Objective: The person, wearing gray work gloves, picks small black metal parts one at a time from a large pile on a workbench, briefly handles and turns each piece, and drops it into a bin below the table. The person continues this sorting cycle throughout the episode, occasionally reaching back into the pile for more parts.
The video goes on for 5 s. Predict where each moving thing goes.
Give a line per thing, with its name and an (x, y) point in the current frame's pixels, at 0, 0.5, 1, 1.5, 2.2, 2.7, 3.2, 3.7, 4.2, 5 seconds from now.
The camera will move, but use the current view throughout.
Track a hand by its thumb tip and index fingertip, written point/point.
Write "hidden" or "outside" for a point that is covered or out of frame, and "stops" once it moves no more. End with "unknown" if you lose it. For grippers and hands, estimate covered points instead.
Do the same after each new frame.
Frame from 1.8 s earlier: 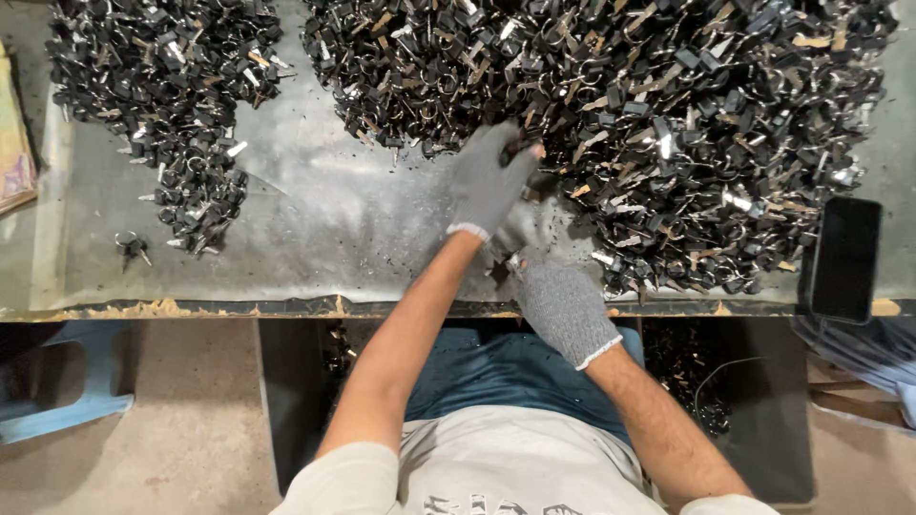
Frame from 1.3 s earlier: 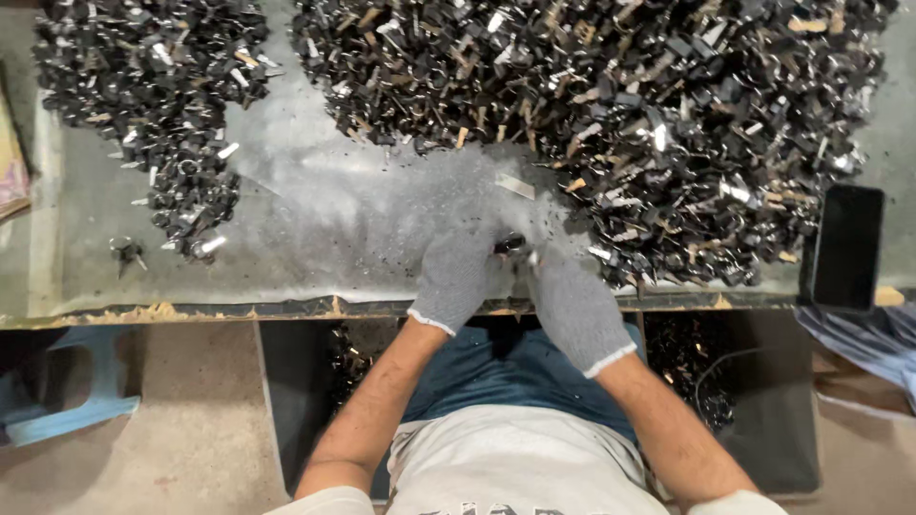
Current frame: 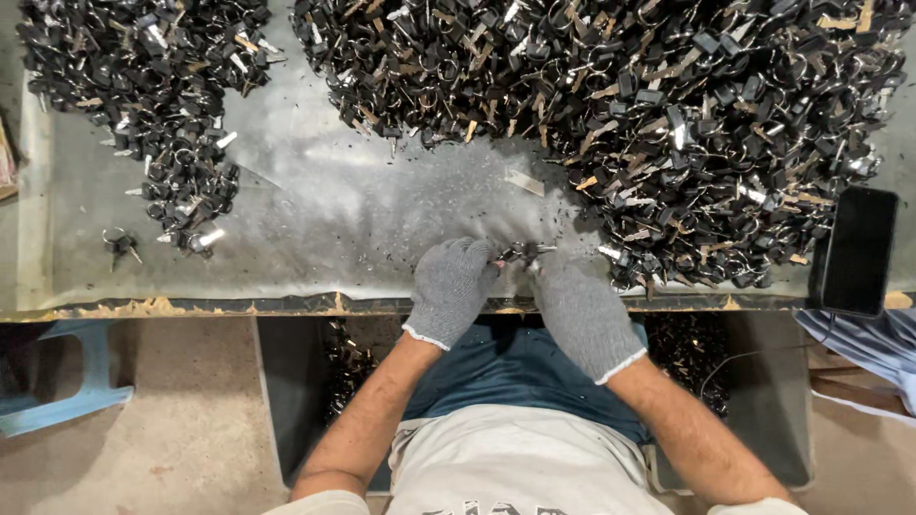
black-headed keys on a ring: (518, 253) (512, 254) (523, 261) (505, 251) (509, 245) (508, 245) (508, 236) (513, 259) (511, 255) hidden
small metal hand tool: (534, 266) (521, 283) (509, 300) (519, 261) hidden hidden hidden (520, 274) (524, 260) (523, 267)
left hand: (498, 268)/(490, 253) (499, 274)/(490, 269) (517, 256)/(526, 241) (494, 266)/(491, 241) (496, 263)/(501, 248) (497, 263)/(499, 247) (491, 266)/(501, 245) (494, 273)/(487, 262) (500, 270)/(493, 267) (502, 215)/(507, 209)
right hand: (532, 281)/(547, 274) (531, 271)/(541, 258) (515, 321)/(528, 304) (516, 281)/(531, 271) (530, 276)/(536, 258) (531, 267)/(539, 256) (519, 277)/(527, 273) (527, 291)/(538, 266) (532, 286)/(536, 273) (525, 287)/(538, 266)

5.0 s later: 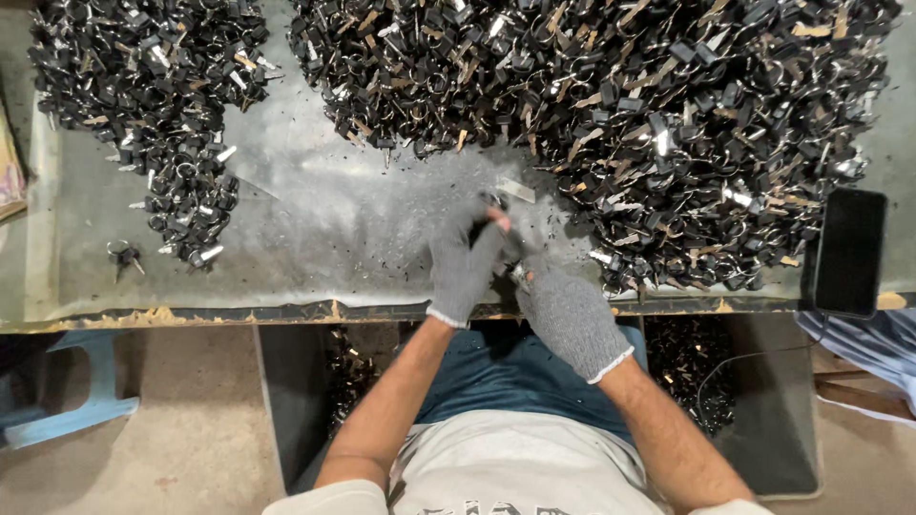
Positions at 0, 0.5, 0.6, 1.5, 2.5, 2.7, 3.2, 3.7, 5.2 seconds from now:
black-headed keys on a ring: (492, 203) (506, 225) (505, 238) (504, 254) (505, 253) (507, 250) (505, 248) (505, 248) (236, 207)
small metal hand tool: (518, 273) (508, 281) (513, 277) (535, 259) (517, 269) (522, 269) (517, 280) (515, 263) (519, 275)
left hand: (495, 222)/(500, 217) (487, 234)/(492, 212) (497, 247)/(498, 230) (500, 273)/(494, 260) (498, 275)/(492, 253) (496, 277)/(492, 255) (495, 275)/(497, 254) (496, 277)/(494, 263) (500, 181)/(487, 167)
right hand: (520, 293)/(533, 272) (506, 290)/(513, 250) (515, 289)/(516, 268) (540, 288)/(533, 269) (523, 289)/(538, 268) (520, 287)/(534, 271) (536, 295)/(542, 262) (513, 282)/(525, 275) (519, 294)/(531, 269)

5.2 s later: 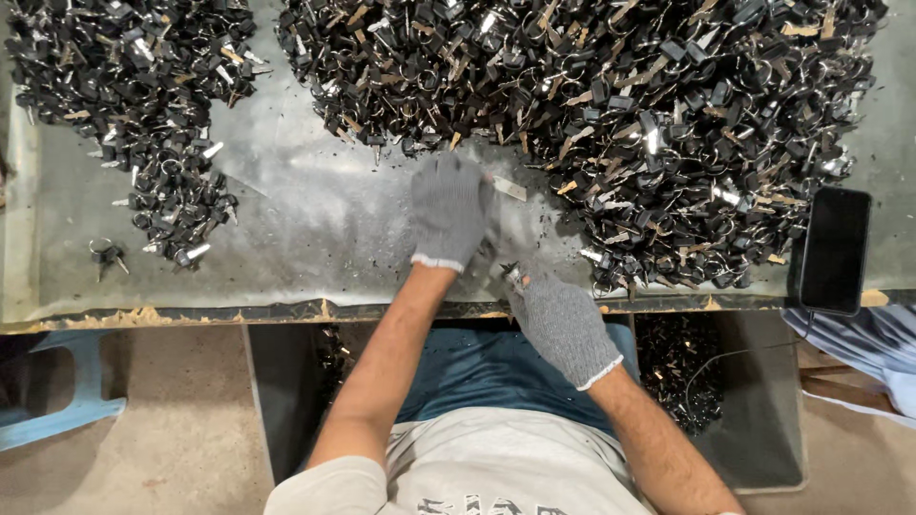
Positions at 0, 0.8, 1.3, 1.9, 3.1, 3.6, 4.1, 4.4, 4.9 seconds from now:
left hand: (492, 179)/(478, 165) (484, 268)/(481, 247) (491, 281)/(482, 268) (489, 264)/(483, 238) (484, 270)/(486, 255) (478, 260)/(475, 250) (491, 158)/(484, 144) (483, 264)/(481, 232) (488, 254)/(494, 232)
right hand: (511, 292)/(523, 266) (512, 287)/(524, 264) (519, 283)/(535, 268) (518, 299)/(532, 269) (521, 285)/(522, 270) (504, 275)/(522, 261) (513, 281)/(525, 235) (514, 296)/(527, 269) (512, 282)/(523, 233)

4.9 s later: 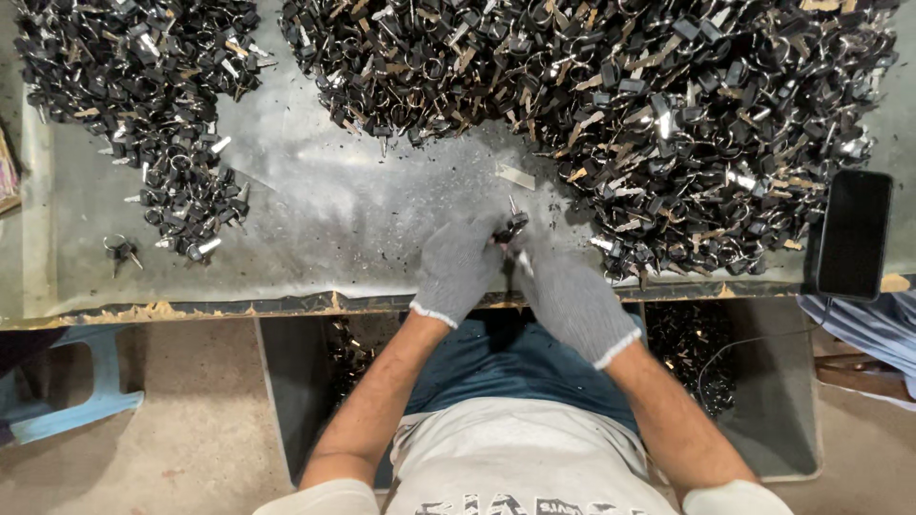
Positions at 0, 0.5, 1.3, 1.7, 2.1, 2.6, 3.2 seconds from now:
small metal hand tool: (521, 257) (525, 242) (533, 253) (513, 245) (510, 263) (519, 233) (530, 226)
left hand: (497, 244)/(503, 222) (491, 253)/(496, 240) (499, 231)/(504, 208) (493, 246)/(494, 227) (493, 247)/(495, 229) (494, 252)/(493, 221) (490, 249)/(487, 226)
right hand: (521, 271)/(532, 222) (524, 266)/(532, 263) (528, 268)/(549, 251) (520, 264)/(532, 230) (533, 273)/(545, 232) (515, 258)/(520, 247) (525, 244)/(527, 233)

